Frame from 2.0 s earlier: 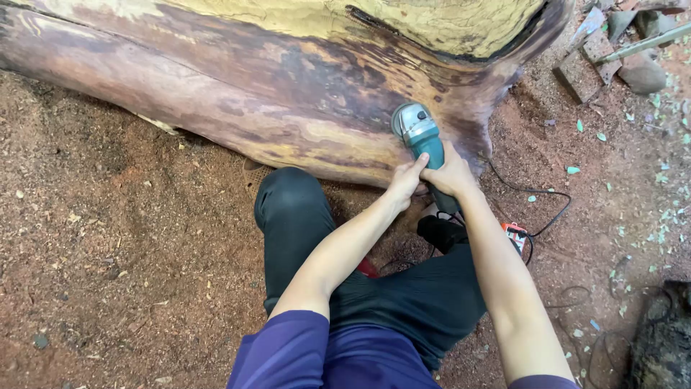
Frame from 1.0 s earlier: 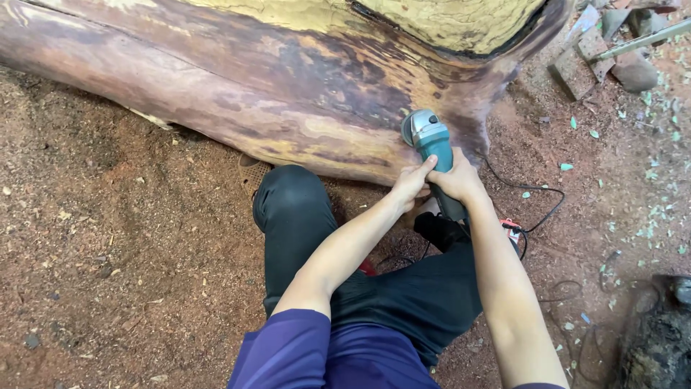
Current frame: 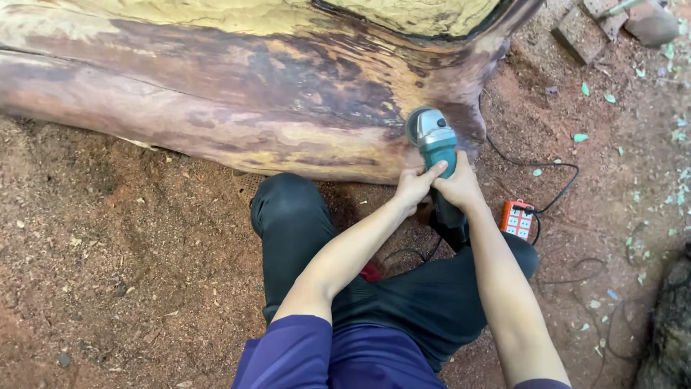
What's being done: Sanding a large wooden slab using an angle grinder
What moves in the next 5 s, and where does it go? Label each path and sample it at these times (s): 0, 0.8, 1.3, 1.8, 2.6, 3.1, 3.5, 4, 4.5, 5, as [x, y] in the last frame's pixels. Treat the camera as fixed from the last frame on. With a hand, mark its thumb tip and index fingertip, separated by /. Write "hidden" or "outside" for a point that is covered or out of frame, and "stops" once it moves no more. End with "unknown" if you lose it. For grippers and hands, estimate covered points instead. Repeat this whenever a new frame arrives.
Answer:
teal angle grinder: [439, 159] [432, 157] [423, 162] [423, 165] [444, 161] [422, 139] [416, 128] [417, 122] [412, 123] [407, 122]
left hand: [448, 164]/[442, 173] [441, 164]/[436, 173] [420, 170]/[415, 181] [424, 164]/[416, 175] [447, 168]/[436, 179] [436, 146]/[432, 152] [429, 134]/[426, 137] [431, 130]/[430, 128] [426, 130]/[424, 130] [423, 127]/[421, 127]
right hand: [431, 172]/[448, 159] [425, 175]/[439, 159] [422, 179]/[433, 166] [426, 177]/[435, 165] [440, 174]/[452, 160] [423, 160]/[429, 131] [418, 142]/[423, 125] [417, 132]/[427, 113] [411, 138]/[420, 119] [407, 134]/[418, 116]

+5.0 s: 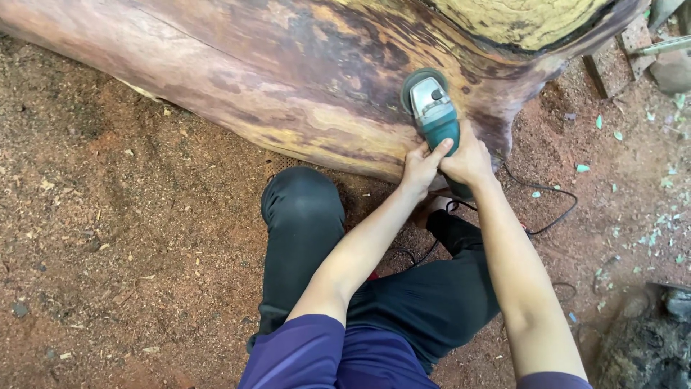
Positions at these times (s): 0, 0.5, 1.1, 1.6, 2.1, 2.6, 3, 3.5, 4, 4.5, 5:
teal angle grinder: [438, 130] [438, 133] [427, 127] [427, 129] [428, 127] [448, 137] [462, 152] [453, 149] [458, 147] [456, 147] [439, 136]
left hand: [454, 138]/[448, 136] [453, 140]/[447, 141] [445, 134]/[438, 135] [444, 135]/[437, 138] [442, 131]/[438, 135] [454, 146]/[454, 148] [466, 163]/[463, 163] [457, 160]/[453, 164] [465, 159]/[463, 160] [464, 157]/[464, 159] [449, 145]/[447, 147]
right hand: [441, 144]/[452, 126] [438, 145]/[448, 131] [423, 144]/[435, 129] [422, 146]/[432, 131] [427, 139]/[440, 128] [448, 153]/[463, 139] [461, 169]/[478, 156] [457, 163]/[470, 154] [460, 164]/[475, 152] [459, 159]/[473, 147] [443, 155]/[455, 139]

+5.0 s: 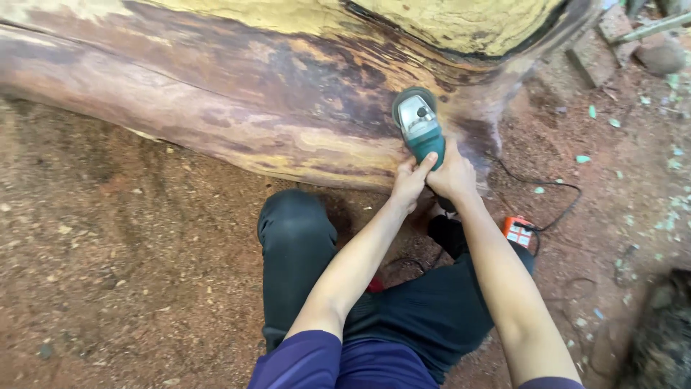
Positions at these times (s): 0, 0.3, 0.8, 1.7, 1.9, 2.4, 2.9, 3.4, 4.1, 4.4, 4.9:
teal angle grinder: [425, 144] [398, 131] [395, 106] [393, 101] [395, 104] [423, 126] [502, 188] [438, 152] [491, 148] [510, 148] [507, 143]
left hand: [437, 150]/[435, 153] [410, 133]/[404, 139] [413, 110]/[411, 113] [410, 108]/[407, 103] [411, 111]/[410, 106] [434, 137]/[435, 134] [498, 209]/[494, 183] [450, 163]/[439, 161] [498, 161]/[491, 155] [510, 157]/[498, 158] [506, 152]/[494, 155]
right hand: [429, 161]/[440, 145] [396, 147]/[401, 133] [401, 124]/[409, 102] [402, 115]/[410, 99] [403, 119]/[415, 105] [432, 145]/[445, 135] [471, 194]/[485, 187] [438, 175]/[448, 154] [498, 167]/[500, 155] [518, 162]/[519, 154] [516, 155]/[514, 146]

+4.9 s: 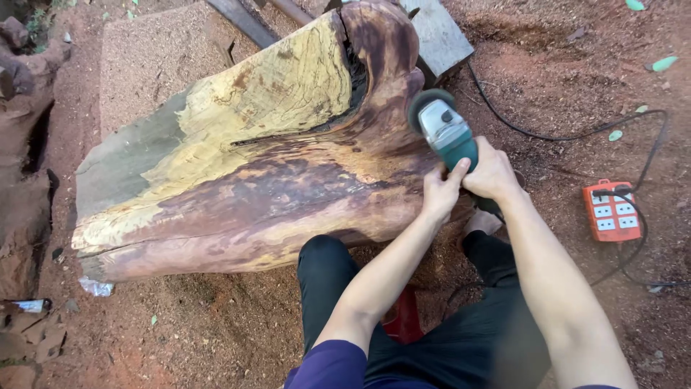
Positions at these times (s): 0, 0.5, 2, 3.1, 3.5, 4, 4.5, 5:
teal angle grinder: [458, 150] [470, 150] [563, 245] [416, 239] [421, 241] [376, 204] [349, 251] [310, 217]
red plastic stool: [403, 319] [403, 319] [403, 319] [403, 319] [393, 337] [310, 330] [295, 336] [295, 336]
left hand: [465, 158]/[460, 164] [477, 161]/[473, 156] [406, 353]/[401, 358] [367, 354]/[364, 337] outside [192, 354]/[200, 350] [192, 343]/[197, 340] [267, 261]/[294, 251]
right hand: [464, 163]/[468, 149] [465, 169]/[482, 159] [547, 264]/[546, 220] [393, 260]/[404, 233] [415, 248]/[404, 227] [373, 220]/[366, 197] [335, 261]/[348, 244] [296, 232]/[315, 205]

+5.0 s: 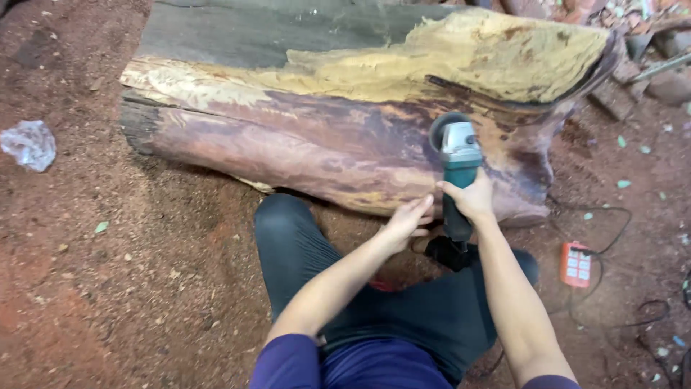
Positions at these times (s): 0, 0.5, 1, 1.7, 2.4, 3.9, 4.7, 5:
teal angle grinder: [459, 175] [418, 144] [421, 141] [416, 137] [415, 141] [414, 145] [403, 140] [402, 139]
left hand: [432, 194]/[431, 198] [423, 140]/[427, 153] [430, 140]/[431, 151] [428, 132]/[418, 151] [425, 135]/[418, 151] [425, 141]/[421, 154] [414, 136]/[410, 149] [411, 135]/[403, 151]
right hand: [439, 183]/[463, 167] [413, 157]/[428, 147] [421, 143]/[435, 143] [420, 140]/[431, 135] [418, 145]/[429, 144] [417, 150]/[422, 147] [404, 139]/[413, 139] [402, 139]/[412, 139]

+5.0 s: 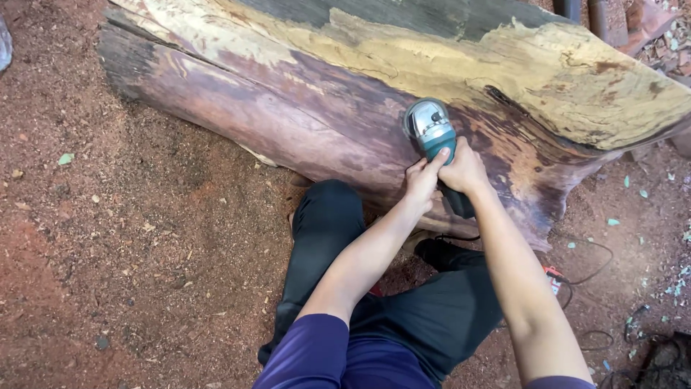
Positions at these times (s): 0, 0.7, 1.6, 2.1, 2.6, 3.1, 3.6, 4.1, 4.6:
teal angle grinder: [439, 147] [440, 149] [438, 149] [432, 144] [425, 141] [421, 136] [444, 148] [437, 147] [432, 144]
left hand: [452, 147]/[432, 157] [454, 148]/[436, 157] [449, 149]/[439, 157] [446, 144]/[433, 153] [436, 134]/[428, 148] [430, 132]/[427, 145] [450, 146]/[447, 157] [441, 142]/[439, 151] [437, 138]/[435, 149]
right hand: [442, 150]/[450, 150] [444, 151]/[453, 151] [439, 159]/[447, 149] [433, 152]/[442, 144] [422, 148]/[433, 142] [418, 137]/[432, 137] [441, 152]/[457, 152] [430, 172]/[445, 144] [424, 167]/[440, 137]

